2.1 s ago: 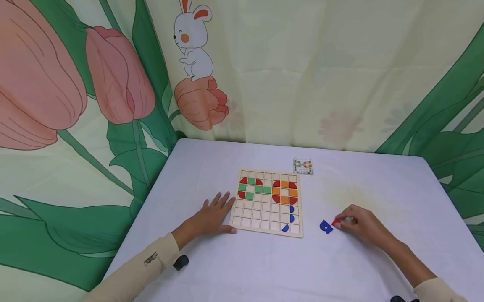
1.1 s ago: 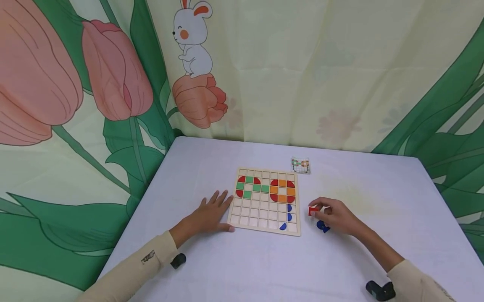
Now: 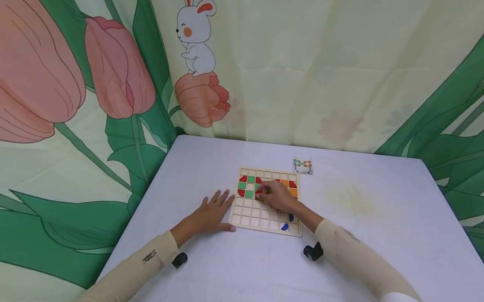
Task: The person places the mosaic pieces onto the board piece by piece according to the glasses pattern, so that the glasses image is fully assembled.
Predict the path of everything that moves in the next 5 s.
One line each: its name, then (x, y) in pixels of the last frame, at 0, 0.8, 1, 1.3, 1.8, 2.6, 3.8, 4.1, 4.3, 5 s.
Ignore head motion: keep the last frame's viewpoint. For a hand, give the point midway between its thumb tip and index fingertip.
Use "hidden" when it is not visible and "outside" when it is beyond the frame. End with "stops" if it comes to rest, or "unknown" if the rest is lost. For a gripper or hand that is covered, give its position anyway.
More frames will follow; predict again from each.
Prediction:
blue semicircle mosaic piece: (322, 227) (322, 227) (322, 227) (322, 227) (322, 227) (321, 224) (278, 208) (264, 207) (256, 204) (242, 201)
right hand: (259, 195) (259, 196) (265, 196) (291, 202) (323, 225) (320, 228) (279, 213) (265, 210) (257, 208) (241, 205)

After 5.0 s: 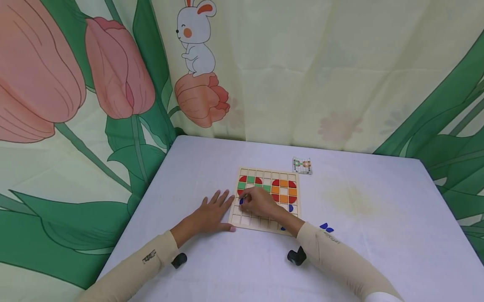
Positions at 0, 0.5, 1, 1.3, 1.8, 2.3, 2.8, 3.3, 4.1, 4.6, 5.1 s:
right hand: (241, 205) (242, 203) (242, 203) (242, 203) (258, 200) (308, 214) (325, 225) (331, 233) (338, 231) (336, 227) (334, 228)

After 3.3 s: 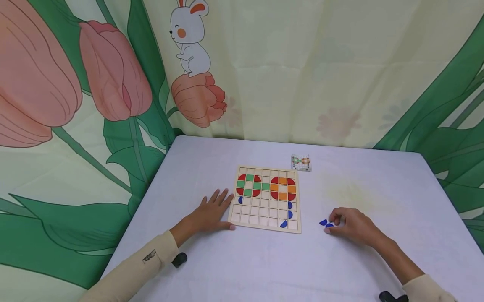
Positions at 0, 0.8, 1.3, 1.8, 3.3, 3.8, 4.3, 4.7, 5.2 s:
blue semicircle mosaic piece: (330, 226) (333, 226) (330, 224) (332, 221) (328, 222) (323, 220) (286, 208) (255, 208) (240, 207)
right hand: (330, 230) (337, 228) (335, 224) (333, 225) (331, 226) (323, 223) (288, 212) (255, 212) (240, 211)

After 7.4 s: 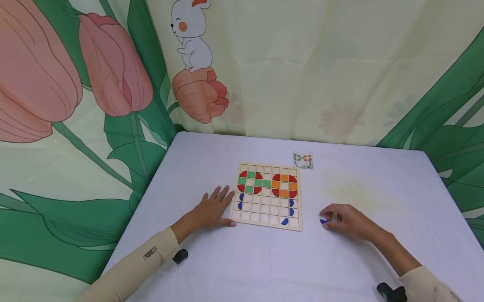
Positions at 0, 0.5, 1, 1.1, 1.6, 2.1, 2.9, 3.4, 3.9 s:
blue semicircle mosaic piece: (323, 221) (324, 222) (324, 220) (323, 219) (302, 213) (282, 211) (247, 214) stops
right hand: (325, 223) (325, 226) (324, 225) (323, 223) (302, 218) (281, 216) (246, 219) stops

